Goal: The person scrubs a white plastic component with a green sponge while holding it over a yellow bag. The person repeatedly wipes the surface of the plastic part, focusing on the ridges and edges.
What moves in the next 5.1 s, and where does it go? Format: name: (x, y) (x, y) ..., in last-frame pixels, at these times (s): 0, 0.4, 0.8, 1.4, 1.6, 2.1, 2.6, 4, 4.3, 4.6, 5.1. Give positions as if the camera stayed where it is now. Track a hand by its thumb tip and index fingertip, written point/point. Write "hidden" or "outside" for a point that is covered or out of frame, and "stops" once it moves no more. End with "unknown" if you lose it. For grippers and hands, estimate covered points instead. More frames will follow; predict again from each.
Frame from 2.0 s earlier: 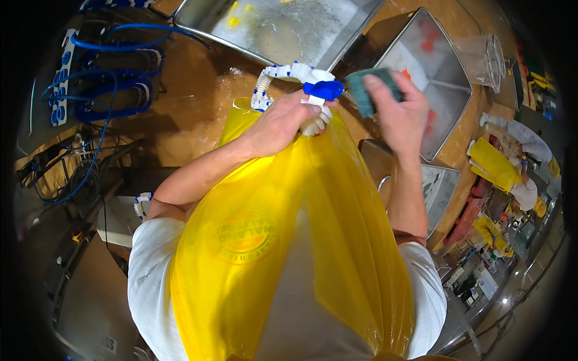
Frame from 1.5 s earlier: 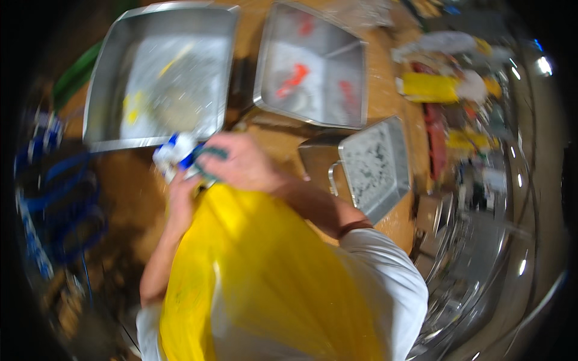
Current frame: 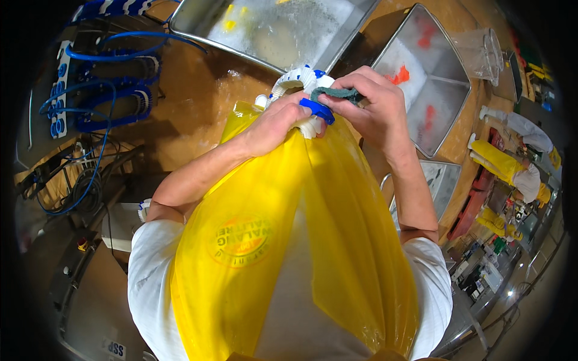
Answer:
white and blue plastic chain component: (303, 92) (311, 97) (313, 101) (312, 101) (317, 97) (313, 94) (309, 96) (308, 97) (312, 100) (309, 100) (315, 94)
green scouring sponge: (336, 95) (353, 109) (350, 108) (347, 106) (360, 126) (325, 139) (320, 144) (351, 121) (349, 122) (337, 109) (326, 134)
left hand: (306, 109)/(322, 121) (303, 118)/(324, 124) (317, 123)/(326, 132) (317, 138)/(330, 133) (321, 136)/(332, 127) (318, 140)/(326, 128) (313, 140)/(322, 134) (307, 118)/(319, 119) (314, 128)/(326, 127) (317, 137)/(326, 139) (319, 141)/(330, 125)
right hand: (338, 101)/(334, 87) (354, 111)/(352, 97) (345, 110)/(346, 99) (338, 115)/(339, 105) (345, 127)/(345, 118) (328, 140)/(320, 126) (323, 140)/(315, 132) (350, 109)/(351, 102) (346, 118)/(345, 109) (333, 112)/(330, 101) (334, 132)/(328, 120)

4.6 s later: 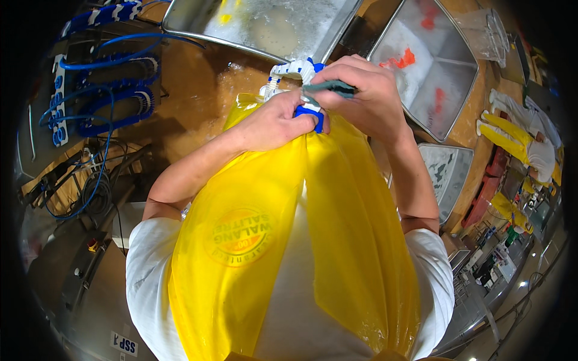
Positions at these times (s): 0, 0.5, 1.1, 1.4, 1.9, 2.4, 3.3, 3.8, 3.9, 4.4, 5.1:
white and blue plastic chain component: (302, 81) (305, 74) (312, 84) (307, 84) (300, 85) (314, 84) (311, 82) (306, 79) (308, 81) stops
green scouring sponge: (331, 88) (319, 115) (347, 123) (336, 92) (332, 88) (352, 101) (329, 110) (368, 113) (357, 112) (339, 122) (358, 119)
left hand: (313, 120)/(323, 121) (314, 123)/(325, 106) (309, 125)/(323, 109) (316, 128)/(325, 125) (316, 135)/(317, 136) (319, 127)/(321, 127) (316, 133)/(329, 117) (314, 118)/(328, 101) (314, 119)/(326, 102) (317, 124)/(324, 103) (312, 122)/(320, 108)
right hand: (327, 91)/(322, 80) (329, 113)/(319, 98) (342, 120)/(339, 107) (334, 96)/(332, 82) (326, 98)/(324, 85) (347, 107)/(344, 83) (317, 114)/(321, 102) (351, 113)/(350, 103) (340, 113)/(338, 104) (328, 117)/(327, 116) (347, 120)/(341, 111)

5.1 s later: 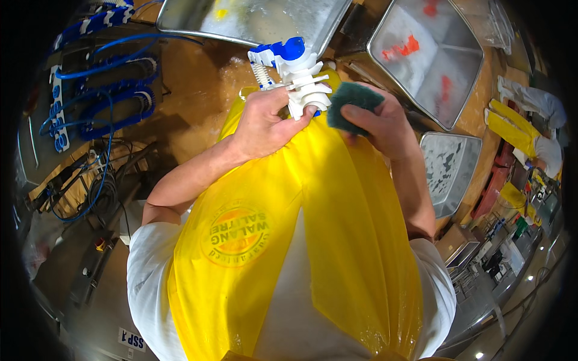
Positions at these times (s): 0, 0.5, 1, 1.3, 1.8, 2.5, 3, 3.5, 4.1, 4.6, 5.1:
white and blue plastic chain component: (300, 74) (305, 78) (297, 75) (306, 77) (306, 78) (312, 79) (307, 77) (304, 71) (297, 75) (301, 75) (286, 76)
green scouring sponge: (354, 107) (340, 116) (348, 104) (339, 116) (333, 137) (320, 138) (314, 153) (313, 115) (353, 115) (374, 101) (307, 77)
left hand: (306, 113)/(314, 97) (310, 123)/(312, 105) (299, 112)/(311, 96) (307, 118)/(322, 97) (306, 122)/(321, 101) (315, 128)/(326, 105) (315, 115)/(325, 101) (319, 124)/(323, 106) (302, 109)/(315, 96) (310, 112)/(315, 101) (310, 122)/(313, 119)
right hand: (342, 108)/(336, 99) (331, 105)/(330, 100) (338, 107)/(339, 101) (331, 112)/(330, 105) (338, 124)/(339, 112) (322, 143)/(310, 117) (320, 153)/(298, 139) (320, 132)/(302, 107) (329, 121)/(327, 106) (350, 102)/(357, 88) (305, 89)/(309, 81)

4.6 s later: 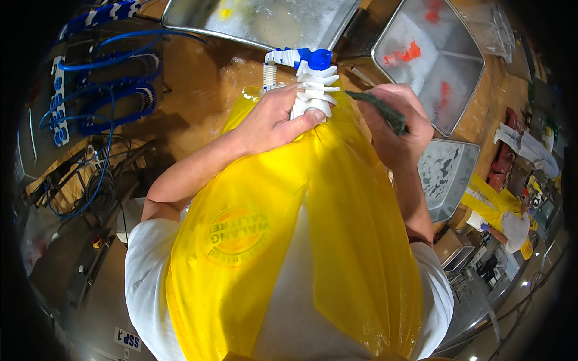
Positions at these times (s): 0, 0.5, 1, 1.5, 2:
white and blue plastic chain component: (311, 79) (296, 79) (312, 79) (309, 73) (305, 76)
green scouring sponge: (381, 108) (318, 82) (369, 65) (340, 84) (334, 102)
left hand: (318, 116)/(323, 105) (318, 126)/(320, 122) (316, 112)/(326, 111) (321, 112)/(327, 110) (311, 110)/(316, 110)
right hand: (358, 108)/(366, 95) (315, 93)/(320, 85) (346, 69)/(344, 68) (327, 95)/(328, 83) (325, 104)/(323, 92)

